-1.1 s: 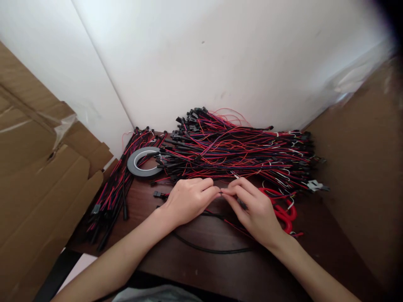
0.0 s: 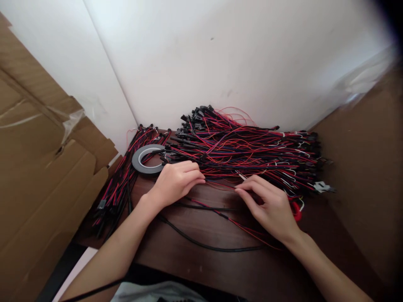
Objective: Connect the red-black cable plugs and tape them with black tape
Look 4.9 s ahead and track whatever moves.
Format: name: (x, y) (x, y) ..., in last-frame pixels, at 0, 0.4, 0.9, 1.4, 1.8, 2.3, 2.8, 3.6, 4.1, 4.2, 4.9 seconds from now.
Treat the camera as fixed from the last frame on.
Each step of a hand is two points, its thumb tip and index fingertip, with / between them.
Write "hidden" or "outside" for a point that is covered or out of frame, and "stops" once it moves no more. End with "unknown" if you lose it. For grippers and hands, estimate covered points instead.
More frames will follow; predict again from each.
red-black cable with plugs: (227, 186) (227, 188) (227, 187) (226, 184) (226, 185) (227, 184) (227, 189) (218, 201) (216, 199) (216, 199) (215, 209)
left hand: (206, 179)/(203, 181) (206, 179)/(202, 181) (206, 180)/(206, 179) (174, 148)/(182, 150) (161, 137)/(175, 144) (171, 147)/(181, 150) (214, 192)/(215, 185) (182, 200)/(191, 203) (171, 200)/(173, 193) (170, 199)/(172, 194) (167, 196)/(168, 194)
right hand: (240, 188)/(237, 193) (241, 190)/(239, 196) (240, 189)/(240, 197) (240, 188)/(240, 193) (240, 187)/(241, 194) (241, 187)/(241, 194) (237, 191)/(237, 198) (232, 201)/(234, 209) (231, 200)/(233, 209) (232, 199)/(234, 209) (229, 211)/(232, 220)

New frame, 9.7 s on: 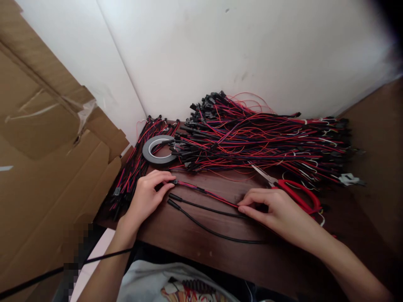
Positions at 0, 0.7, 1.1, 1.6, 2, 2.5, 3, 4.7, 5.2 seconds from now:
red-black cable with plugs: (228, 202) (227, 201) (226, 200) (225, 199) (226, 200) (226, 199) (227, 200) (239, 205) (239, 204)
left hand: (174, 182)/(177, 179) (174, 183)/(176, 179) (173, 183)/(176, 179) (173, 182)/(175, 179) (174, 182)/(177, 180) (173, 182)/(176, 181) (171, 183)/(176, 178) (236, 202)/(236, 205) (235, 202)/(236, 205)
right hand: (239, 206)/(239, 212) (240, 205)/(242, 214) (239, 204)/(242, 212) (239, 203)/(240, 211) (240, 203)/(241, 212) (239, 203)/(241, 212) (241, 205)/(238, 211) (311, 296)/(301, 271) unknown

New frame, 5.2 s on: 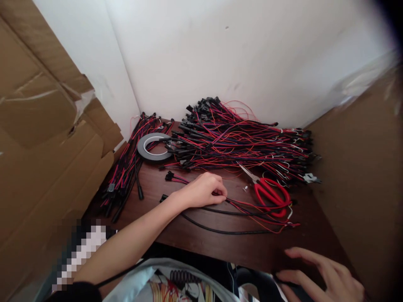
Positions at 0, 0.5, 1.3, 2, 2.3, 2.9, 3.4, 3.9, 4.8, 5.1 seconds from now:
red-black cable with plugs: (228, 200) (228, 200) (227, 193) (228, 188) (229, 187) (228, 186) stops
left hand: (224, 198)/(225, 201) (224, 197)/(225, 201) (226, 194)/(225, 197) (226, 188)/(224, 192) (227, 185)/(227, 189) stops

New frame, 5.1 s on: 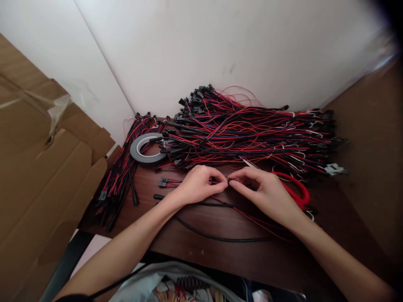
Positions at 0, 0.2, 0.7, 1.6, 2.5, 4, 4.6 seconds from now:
right hand: (231, 181)/(228, 181) (230, 180)/(230, 183) (231, 180)/(230, 185) (237, 184)/(236, 189) (237, 182)/(236, 183) (238, 181)/(231, 183) (234, 184)/(228, 185)

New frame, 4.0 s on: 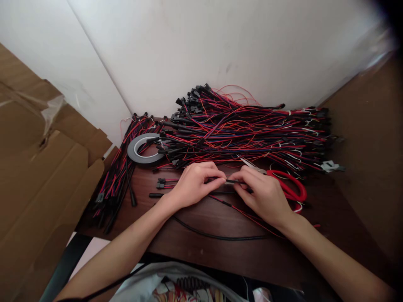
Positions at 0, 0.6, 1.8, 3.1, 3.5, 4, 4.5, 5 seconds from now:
right hand: (236, 180)/(230, 182) (232, 183)/(226, 184) (233, 179)/(233, 179) (238, 183)/(229, 184) (235, 182)/(227, 176) (232, 183)/(229, 177) (232, 181)/(231, 173) (233, 181)/(228, 178)

